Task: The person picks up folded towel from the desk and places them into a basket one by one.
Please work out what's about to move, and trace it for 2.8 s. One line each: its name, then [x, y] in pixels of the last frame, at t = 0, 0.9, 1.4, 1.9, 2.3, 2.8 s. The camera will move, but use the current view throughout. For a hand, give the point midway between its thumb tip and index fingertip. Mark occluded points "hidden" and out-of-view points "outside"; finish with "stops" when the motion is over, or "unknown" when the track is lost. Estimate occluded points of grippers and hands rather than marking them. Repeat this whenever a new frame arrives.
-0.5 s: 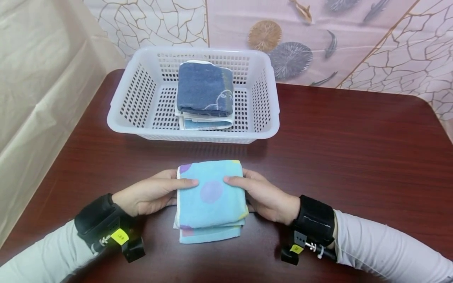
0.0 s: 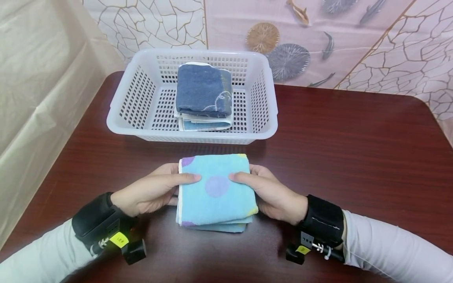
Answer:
folded light blue polka-dot towel: [216, 192] [227, 186] [225, 152] [222, 125] [215, 96] hidden
left hand: [207, 175] [211, 165] [200, 129] [197, 107] [194, 82] unknown
right hand: [231, 173] [246, 163] [247, 129] [244, 105] [236, 79] unknown

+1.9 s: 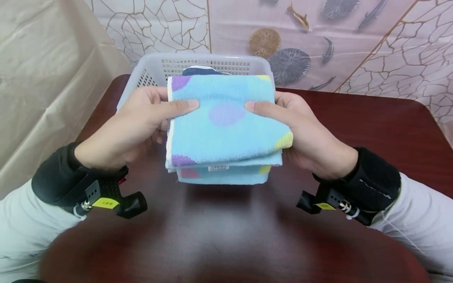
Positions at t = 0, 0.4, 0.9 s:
folded light blue polka-dot towel: [225, 126] [219, 98] hidden
left hand: [201, 109] [199, 84] unknown
right hand: [247, 106] [239, 82] unknown

